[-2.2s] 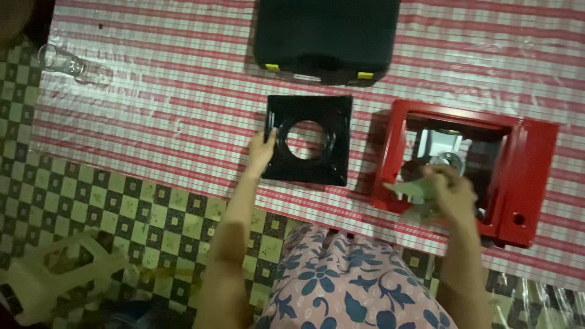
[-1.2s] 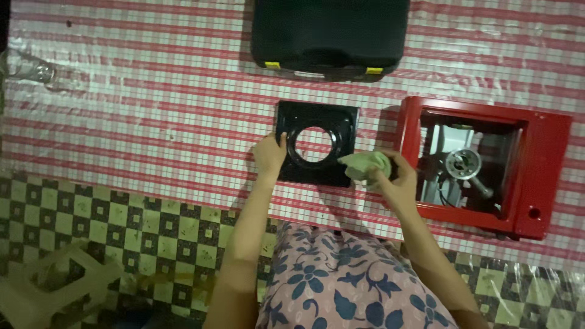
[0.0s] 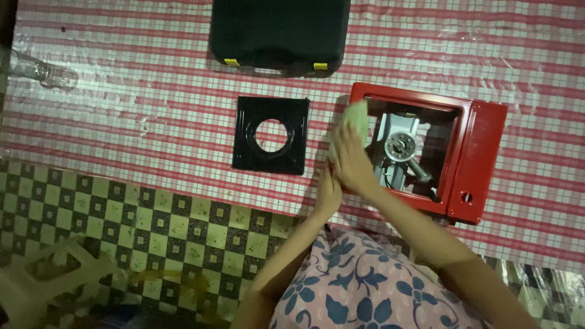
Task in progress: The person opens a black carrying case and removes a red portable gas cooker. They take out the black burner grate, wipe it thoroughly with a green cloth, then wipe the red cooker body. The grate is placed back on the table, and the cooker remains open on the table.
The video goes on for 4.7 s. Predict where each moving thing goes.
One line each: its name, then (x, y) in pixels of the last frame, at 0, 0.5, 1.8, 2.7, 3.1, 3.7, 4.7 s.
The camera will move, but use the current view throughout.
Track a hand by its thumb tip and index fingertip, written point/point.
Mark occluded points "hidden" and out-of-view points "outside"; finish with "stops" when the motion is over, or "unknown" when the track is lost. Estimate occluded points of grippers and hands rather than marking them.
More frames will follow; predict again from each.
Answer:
green cloth: (353, 123) (339, 156) (373, 93) (476, 113) (468, 134) (458, 168) (403, 198)
left hand: (335, 172)/(330, 159) (337, 181)/(335, 168) (359, 138)/(352, 111) (355, 139)/(351, 109) (354, 135)/(351, 109) (362, 131)/(361, 107) (370, 139)/(366, 113)
right hand: (335, 151)/(339, 130) (328, 181)/(337, 161) (367, 91)/(375, 93) (462, 131)/(472, 109) (450, 158)/(462, 135) (439, 191)/(448, 168) (403, 212)/(411, 198)

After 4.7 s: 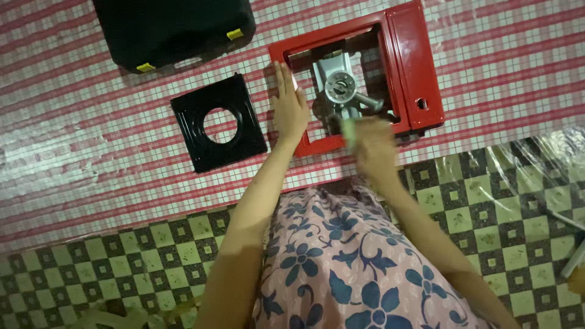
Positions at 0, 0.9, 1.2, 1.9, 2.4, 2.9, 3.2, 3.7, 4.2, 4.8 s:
green cloth: (353, 132) (316, 136) (381, 123) (328, 130) (373, 123) (370, 73) (367, 56) (375, 102) (338, 24) (338, 25)
left hand: (298, 89)/(281, 64) (301, 89)/(287, 64) (303, 89)/(288, 63) (308, 89)/(294, 61) (291, 90)/(264, 73) (286, 89)/(262, 74) (285, 87)/(263, 69) (285, 89)/(268, 67) (287, 90)/(264, 67) (280, 91)/(264, 66)
right hand: (358, 145)/(360, 129) (317, 167)/(305, 153) (364, 139)/(372, 126) (328, 155)/(325, 141) (385, 141)/(384, 127) (386, 99)/(377, 81) (385, 69)/(375, 55) (395, 112)/(389, 88) (333, 29)/(337, 25) (350, 31)/(350, 18)

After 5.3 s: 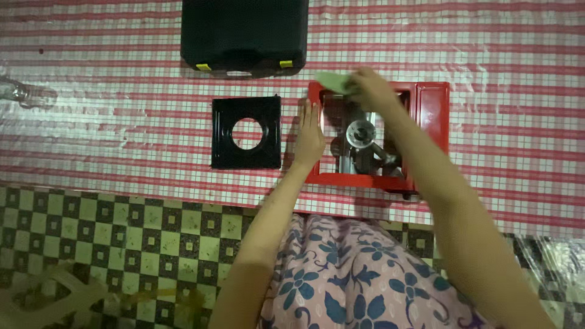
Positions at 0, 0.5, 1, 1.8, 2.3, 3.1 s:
green cloth: (336, 84) (333, 104) (330, 114) (333, 122) (383, 93) (357, 107)
left hand: (318, 125)/(315, 102) (316, 119)/(316, 100) (314, 122)/(315, 103) (316, 126)/(320, 107) (334, 132)/(322, 104) (334, 130)/(323, 100)
right hand: (352, 96)/(347, 86) (329, 107)/(335, 99) (326, 123)/(330, 127) (329, 132)/(332, 132) (379, 107)/(377, 102) (363, 111)/(354, 101)

